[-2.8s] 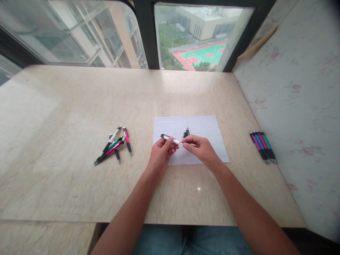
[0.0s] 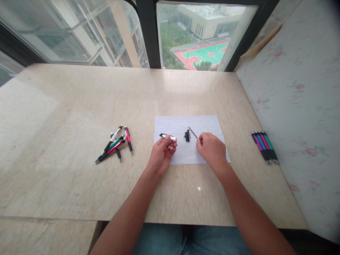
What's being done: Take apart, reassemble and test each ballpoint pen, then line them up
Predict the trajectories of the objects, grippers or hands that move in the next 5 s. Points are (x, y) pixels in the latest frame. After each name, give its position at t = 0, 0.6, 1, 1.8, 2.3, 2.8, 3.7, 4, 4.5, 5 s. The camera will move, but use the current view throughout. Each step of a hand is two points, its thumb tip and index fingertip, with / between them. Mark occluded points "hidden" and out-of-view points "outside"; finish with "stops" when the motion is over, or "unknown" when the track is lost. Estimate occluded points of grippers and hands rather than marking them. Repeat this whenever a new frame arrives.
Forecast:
white ballpoint pen barrel: (168, 137) (160, 135) (159, 134) (166, 135) (168, 137) (164, 135) stops
thin ink refill: (194, 135) (182, 134) (183, 136) (182, 142) (181, 141) (177, 137) stops
left hand: (171, 135)/(173, 138) (163, 133)/(165, 136) (163, 133)/(165, 135) (175, 137)/(174, 138) (173, 137)/(174, 138) (166, 135)/(167, 136) stops
right hand: (200, 139)/(200, 141) (193, 139)/(191, 138) (195, 140)/(192, 140) (187, 144)/(184, 141) (202, 133)/(189, 137) (193, 141)/(190, 134) (194, 137)/(192, 137) (194, 136)/(192, 136) (192, 140)/(190, 140) (194, 140)/(192, 141)

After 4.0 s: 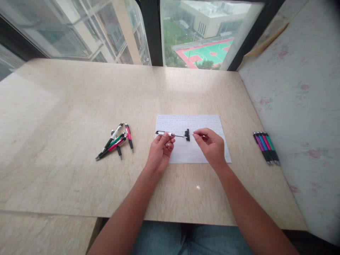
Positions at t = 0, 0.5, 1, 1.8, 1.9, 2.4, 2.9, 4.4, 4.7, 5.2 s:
small pen spring: (193, 135) (190, 137) (192, 138) (186, 140) hidden hidden hidden hidden hidden hidden
left hand: (168, 133)/(169, 135) (169, 133)/(170, 135) (169, 133)/(168, 134) (175, 136)/(174, 137) (174, 135)/(174, 136) (168, 132)/(168, 134) (168, 133)/(169, 135) (166, 132)/(166, 133) (166, 132)/(165, 133) (173, 135)/(171, 135)
right hand: (196, 135)/(194, 135) (193, 139)/(192, 139) (195, 139)/(193, 139) (189, 142)/(186, 142) (188, 143)/(185, 138) (190, 142)/(188, 130) (190, 141)/(192, 130) (195, 138)/(193, 138) (197, 137)/(195, 137) (190, 141)/(186, 139)

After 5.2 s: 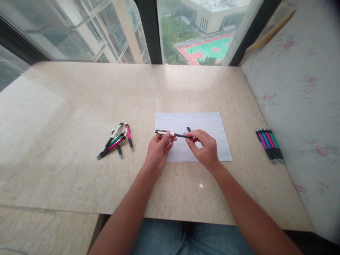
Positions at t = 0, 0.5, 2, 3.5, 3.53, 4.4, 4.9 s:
right hand: (189, 139)/(185, 137) (189, 137)/(187, 136) (189, 138)/(187, 144) (193, 134)/(195, 134) (192, 135)/(194, 134) (200, 136)/(201, 137) (197, 140)/(198, 141)

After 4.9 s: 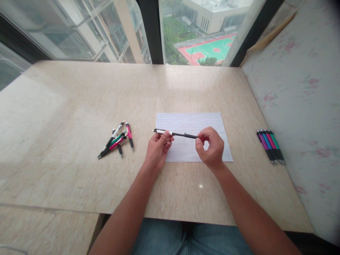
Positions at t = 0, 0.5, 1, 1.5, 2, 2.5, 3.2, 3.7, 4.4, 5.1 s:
black rubber grip sleeve: (191, 136) (186, 137) (179, 134) (179, 134) (176, 133) (178, 134) (178, 135) (179, 135) (181, 137) (181, 138)
silver pen tip cone: (185, 132) (185, 132) (185, 132) (187, 133) (190, 133) (187, 136) (186, 136) (187, 136) (188, 139) hidden
right hand: (197, 140)/(198, 141) (194, 141)/(195, 142) (192, 137)/(190, 135) (188, 137)/(184, 131) (193, 135)/(191, 134) (191, 139)/(188, 138) (191, 139)/(187, 138) (190, 138)/(189, 140) (189, 139)/(189, 144) (189, 139)/(190, 147)

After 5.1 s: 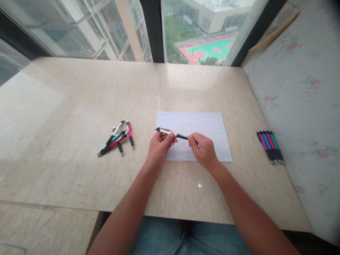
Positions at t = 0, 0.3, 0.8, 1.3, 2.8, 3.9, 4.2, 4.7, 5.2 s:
white ballpoint pen barrel: (165, 132) (165, 131) (176, 131) (203, 122) (209, 122) (210, 121) (209, 121) (212, 119) (224, 129)
black rubber grip sleeve: (182, 137) (182, 138) (182, 145) (194, 137) (197, 135) (197, 135) (197, 135) (200, 135) (202, 129)
silver pen tip cone: hidden hidden hidden (190, 145) (192, 142) (193, 141) (193, 141) (196, 141) (195, 129)
left hand: (176, 134)/(172, 133) (175, 133)/(172, 133) (184, 140)/(178, 144) (184, 141)/(184, 147) (180, 138)/(181, 144) (180, 138)/(180, 144) (180, 139)/(180, 145) (172, 146)/(175, 145) (172, 157)/(180, 150)
right hand: (190, 138)/(191, 146) (189, 138)/(191, 148) (179, 150)/(180, 132) (194, 135)/(212, 110) (200, 129)/(216, 113) (201, 129)/(217, 113) (201, 129)/(218, 112) (202, 127)/(208, 117) (207, 124)/(202, 127)

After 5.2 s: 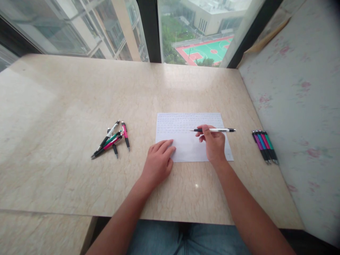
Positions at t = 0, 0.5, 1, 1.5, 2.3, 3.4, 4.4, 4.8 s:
white ballpoint pen barrel: (220, 130) (202, 142) (193, 140) (198, 142) (193, 143) (196, 143) (195, 137) (194, 137)
black rubber grip sleeve: (199, 130) (185, 141) (180, 141) stops
silver pen tip cone: (192, 130) (179, 141) (174, 141) (175, 136) (174, 142) stops
white sheet of paper: (192, 136) (200, 139) (198, 138) stops
left hand: (168, 159)/(177, 151) (183, 164)/(187, 158) (181, 163)/(185, 163) (181, 164)/(184, 160) (180, 162)/(182, 163) (179, 162)/(183, 162) stops
right hand: (204, 125)/(199, 128) (181, 137)/(181, 142) (176, 136)/(177, 143) (177, 136)/(178, 137) (175, 138)/(177, 144) stops

